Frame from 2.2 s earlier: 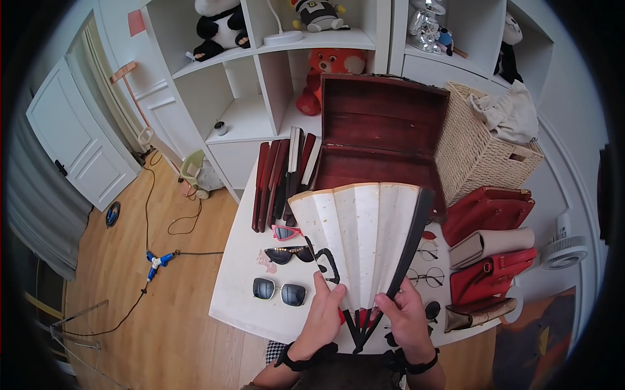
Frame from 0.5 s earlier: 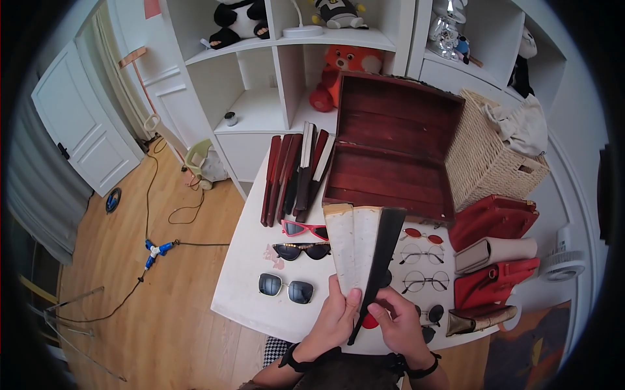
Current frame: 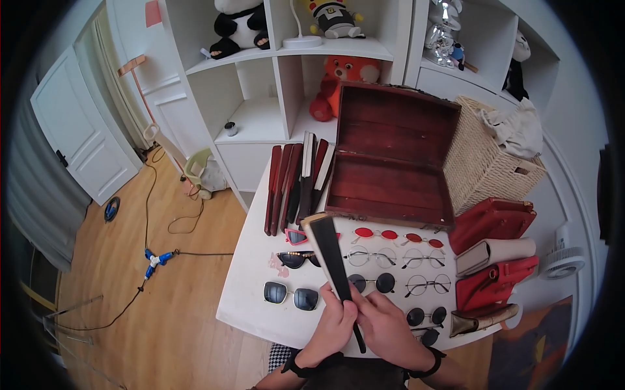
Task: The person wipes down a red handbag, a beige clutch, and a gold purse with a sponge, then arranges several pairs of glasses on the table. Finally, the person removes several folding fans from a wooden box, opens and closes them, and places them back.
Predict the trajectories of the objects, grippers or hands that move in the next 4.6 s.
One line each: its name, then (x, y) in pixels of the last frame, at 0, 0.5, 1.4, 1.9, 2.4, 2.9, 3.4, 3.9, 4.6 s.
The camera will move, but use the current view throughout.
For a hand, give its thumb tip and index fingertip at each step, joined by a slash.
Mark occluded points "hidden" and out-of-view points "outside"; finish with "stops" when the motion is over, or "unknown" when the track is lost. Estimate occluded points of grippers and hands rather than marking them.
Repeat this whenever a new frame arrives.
black folding fan with gold-edged cream paper: (335, 273) (253, 270) (366, 193) (390, 194) (380, 209) hidden hidden hidden hidden
thick dark brown folding fan with white paper: (307, 179) (307, 179) (307, 179) (314, 172) (312, 173) (351, 155) (341, 179) (355, 211) (356, 223)
left hand: (350, 297)/(339, 282) (256, 269)/(266, 252) (329, 180)/(326, 172) (310, 187)/(301, 179) (312, 197)/(293, 189) (358, 204)/(335, 196) (325, 168)/(328, 164) (334, 198)/(329, 185) (342, 216)/(343, 192)
right hand: (354, 318)/(350, 286) (332, 310)/(326, 273) (413, 204)/(404, 195) (423, 200)/(420, 198) (404, 208)/(398, 197) (338, 181)/(338, 182) (345, 206)/(345, 200) (342, 209)/(340, 193) (352, 241)/(359, 210)

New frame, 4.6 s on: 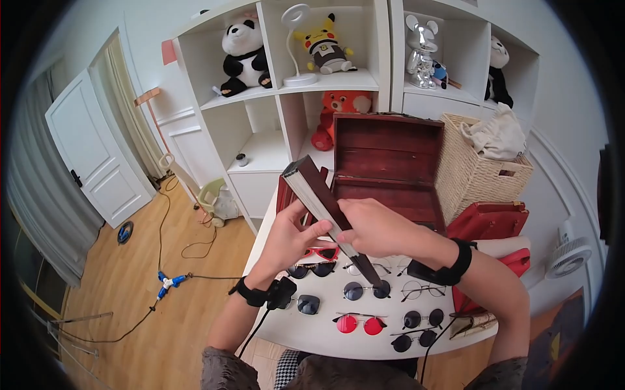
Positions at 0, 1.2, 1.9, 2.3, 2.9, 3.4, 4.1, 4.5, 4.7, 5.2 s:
thick dark brown folding fan with white paper: (327, 214) (373, 218) stops
red folding fan with dark ribs: (290, 195) (290, 195) (290, 198) (295, 196) (320, 189) (322, 185) (375, 198) (375, 202) (370, 206) (368, 208)
red folding fan with dark ribs: (285, 190) (285, 190) (285, 190) (285, 190) hidden hidden (284, 210) (285, 209) (285, 209) (278, 207)
left hand: (326, 218)/(328, 202) (298, 220)/(287, 217) (300, 220)/(288, 221) (297, 210)/(293, 216) (297, 172)/(302, 170) (301, 181)/(303, 181) (287, 226)/(276, 232) (291, 222)/(278, 234) (284, 220)/(278, 232) (276, 220)/(276, 223)
right hand: (336, 239)/(342, 216) (408, 219)/(402, 216) (392, 206)/(388, 204) (369, 205)/(370, 198) (353, 231)/(351, 233) (367, 208)/(365, 193) (409, 211)/(402, 197) (406, 209)/(394, 202) (396, 209)/(383, 203) (389, 220)/(369, 204)

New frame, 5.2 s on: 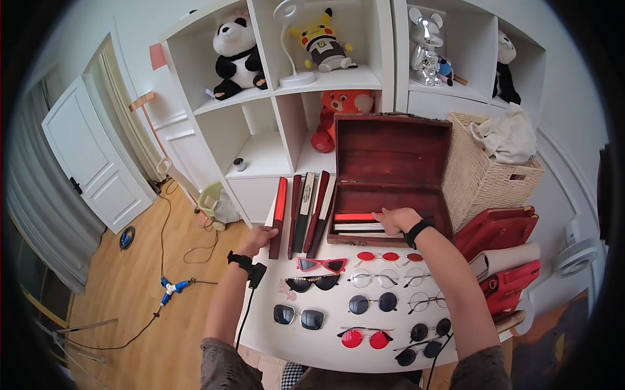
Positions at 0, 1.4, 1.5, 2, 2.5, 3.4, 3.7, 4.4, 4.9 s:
red folding fan with dark ribs: (278, 216) (388, 184) (393, 189) (375, 203) (371, 206) (381, 203) stops
maroon folding fan with white paper: (294, 215) (294, 215) (294, 215) (294, 209) (269, 193) (373, 190) (378, 192) (381, 195) (381, 197)
left hand: (277, 230)/(276, 233) (286, 213)/(281, 218) (288, 224)/(278, 232) (292, 226)/(285, 233) (276, 215)/(280, 217) (335, 191)/(318, 185) (350, 190)/(336, 183) (348, 208)/(348, 194) (301, 229)/(289, 222)
right hand: (395, 228)/(373, 211) (417, 187)/(415, 181) (423, 193)/(421, 189) (392, 211)/(383, 200) (389, 219)/(373, 201) (418, 195)/(408, 188) (420, 201)/(414, 196) (406, 212)/(394, 196) (401, 209)/(387, 198)

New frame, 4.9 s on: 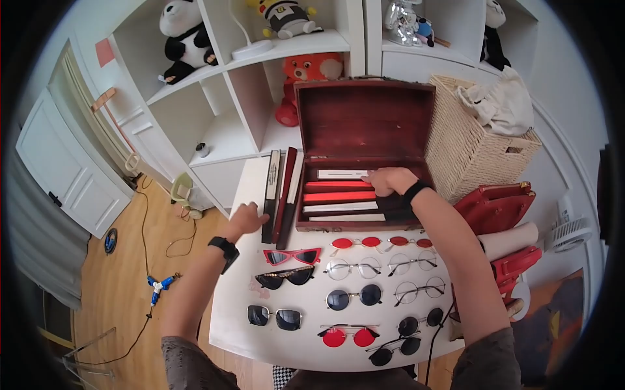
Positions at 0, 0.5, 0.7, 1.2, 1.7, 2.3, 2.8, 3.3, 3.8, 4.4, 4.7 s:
black folding fan with printed white paper: (270, 196) (267, 193) (243, 181) (292, 162) (366, 195) (353, 214) (343, 213) (355, 213) stops
maroon folding fan with white paper: (284, 195) (284, 195) (284, 195) (284, 195) (284, 195) (284, 195) (275, 202) (256, 203) (280, 197) (355, 187) (355, 196)
left hand: (268, 217)/(255, 210) (263, 221)/(256, 224) (250, 218)/(248, 217) (329, 205)/(329, 202) (320, 195)/(326, 178) (306, 204)/(316, 193) (282, 215)/(270, 217) (258, 219)/(256, 218) (314, 204)/(309, 199) (323, 220)/(320, 199) (320, 220)/(314, 207)
right hand: (380, 186)/(364, 174) (366, 178)/(362, 173) (336, 179)/(334, 168) (322, 183)/(317, 176) (401, 195)/(390, 187) (362, 209)/(363, 208) (346, 222)/(348, 208) (373, 221)/(360, 205) (316, 184)/(318, 193) (385, 193)/(372, 179) (390, 200)/(373, 187)

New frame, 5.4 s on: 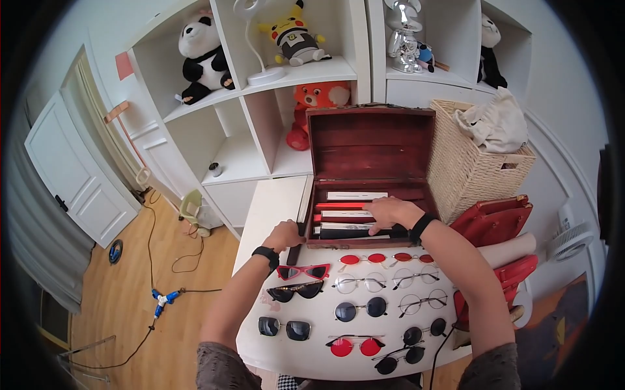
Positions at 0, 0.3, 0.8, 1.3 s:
slim dark brown folding fan with white paper: (302, 218) (295, 216) (275, 220) (347, 203)
left hand: (306, 239)/(291, 238) (296, 231)/(292, 233) (318, 211)/(311, 208) (307, 185)/(305, 189)
right hand: (369, 235)/(365, 209) (364, 225)/(369, 202) (328, 238)/(329, 214) (409, 198)/(398, 189)

